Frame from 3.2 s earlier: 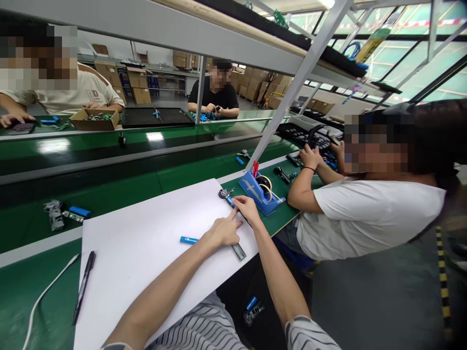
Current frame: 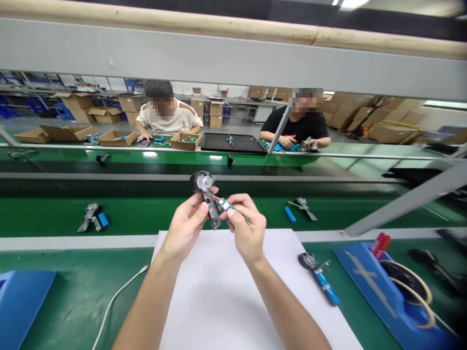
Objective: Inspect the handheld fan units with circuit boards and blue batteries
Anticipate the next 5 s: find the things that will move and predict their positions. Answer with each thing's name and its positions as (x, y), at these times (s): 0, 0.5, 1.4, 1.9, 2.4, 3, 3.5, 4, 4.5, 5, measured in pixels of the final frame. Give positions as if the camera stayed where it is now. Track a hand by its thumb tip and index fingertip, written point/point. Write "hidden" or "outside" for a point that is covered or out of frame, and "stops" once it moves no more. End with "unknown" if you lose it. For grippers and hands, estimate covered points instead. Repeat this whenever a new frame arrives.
black handheld fan with circuit board and blue battery: (209, 196) (210, 197) (205, 204) hidden hidden (190, 204) (184, 210) (181, 216) (158, 220) (158, 220)
black handheld fan with circuit board and blue battery: (303, 208) (303, 208) (303, 208) (303, 208) (303, 208) (303, 208) (303, 208) (248, 202) (217, 203) (205, 215)
left hand: (210, 201)/(216, 190) (210, 202)/(216, 190) (221, 210)/(216, 198) (198, 208)/(202, 202) (243, 236)/(247, 231) (196, 204)/(195, 209) (189, 209)/(187, 211) (180, 205)/(179, 203) (218, 204)/(225, 201) (217, 224)/(217, 193)
right hand: (230, 209)/(220, 217) (229, 210)/(219, 218) (217, 218)/(216, 200) unknown

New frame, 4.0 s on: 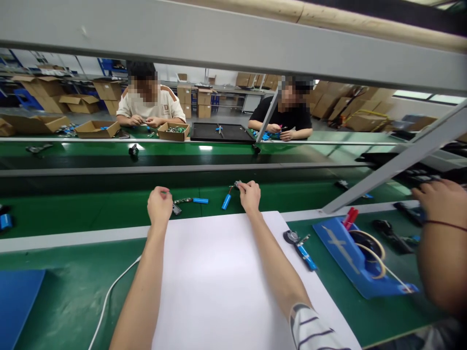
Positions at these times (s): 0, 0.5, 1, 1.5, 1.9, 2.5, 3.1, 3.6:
black handheld fan with circuit board and blue battery: (174, 205) (54, 211) stops
black handheld fan with circuit board and blue battery: (238, 187) (211, 182) (194, 196) (183, 188) (183, 183) (194, 187) stops
left hand: (172, 196)/(170, 193) (210, 190)/(217, 188) (210, 208)/(208, 178) (196, 192)/(186, 189) unknown
right hand: (240, 185)/(237, 184) (227, 188)/(219, 187) (204, 209)/(213, 194) (201, 201)/(200, 206) (202, 201)/(202, 210) (220, 200)/(217, 212) stops

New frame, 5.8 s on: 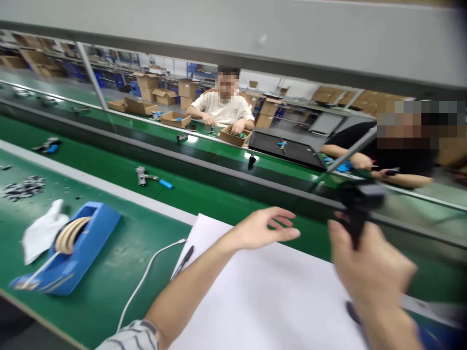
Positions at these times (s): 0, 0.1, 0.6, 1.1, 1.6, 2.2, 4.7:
black handheld fan with circuit board and blue battery: (359, 207) (296, 201) (252, 204) (250, 210) (232, 204) (240, 208) (240, 208)
left hand: (298, 233)/(293, 220) (296, 222)/(286, 211) (258, 208)/(259, 207) (255, 214)/(252, 212) (228, 207)/(228, 207) (236, 206)/(240, 203) unknown
right hand: (313, 220)/(323, 223) (292, 216)/(296, 210) (267, 211)/(261, 217) (267, 220)/(265, 210) (255, 242)/(255, 237) (235, 243)/(236, 248) (347, 229)/(356, 234)

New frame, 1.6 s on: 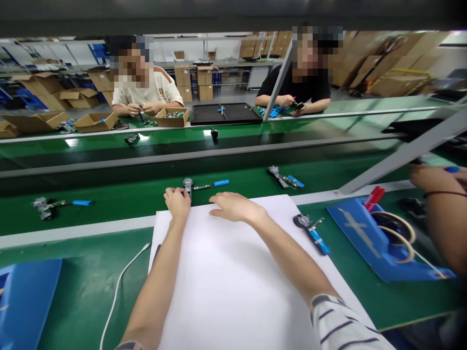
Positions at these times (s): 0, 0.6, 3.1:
left hand: (185, 193)/(187, 192) (190, 188)/(192, 184) unknown
right hand: (212, 212)/(213, 207) (201, 221)/(205, 224) (283, 163)/(290, 164)

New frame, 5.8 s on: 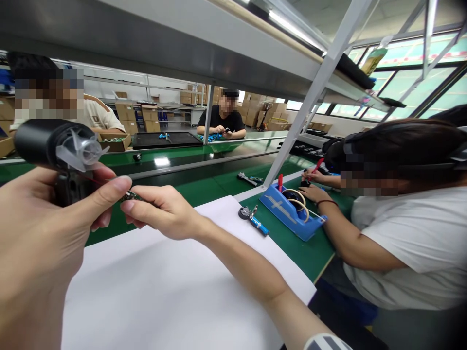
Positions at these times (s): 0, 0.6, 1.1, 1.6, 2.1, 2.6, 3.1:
black handheld fan with circuit board and blue battery: (67, 160) (105, 170) (104, 161) (106, 163) (106, 161) (111, 161) (114, 163)
right hand: (108, 213)/(133, 221) (123, 197)/(131, 219) (124, 192)/(127, 215) (123, 194)/(130, 217) (125, 194)/(134, 214) (129, 193)/(138, 212) (136, 187)/(137, 187)

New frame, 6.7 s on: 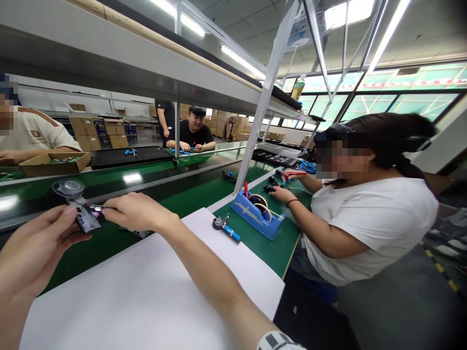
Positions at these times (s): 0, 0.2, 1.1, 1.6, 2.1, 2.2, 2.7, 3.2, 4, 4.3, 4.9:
black handheld fan with circuit board and blue battery: (77, 202) (81, 203) (101, 212) (134, 211) (134, 220) (134, 222) (124, 229) (124, 229) (124, 229) hidden hidden
black handheld fan with circuit board and blue battery: (229, 176) (229, 176) (229, 176) (229, 176) (229, 176) (229, 176) (229, 176) (206, 183) hidden hidden hidden
left hand: (84, 204)/(86, 211) (93, 205)/(91, 210) (109, 215)/(109, 215) (141, 215)/(138, 216) unknown
right hand: (100, 213)/(113, 222) (105, 212)/(119, 220) (136, 214)/(126, 213) (157, 207)/(147, 203) (161, 197)/(158, 190) (162, 196)/(158, 191) (174, 174)/(169, 171) (205, 189)/(209, 186) (102, 183)/(105, 174) (80, 209)/(77, 186) (96, 197)/(96, 215)

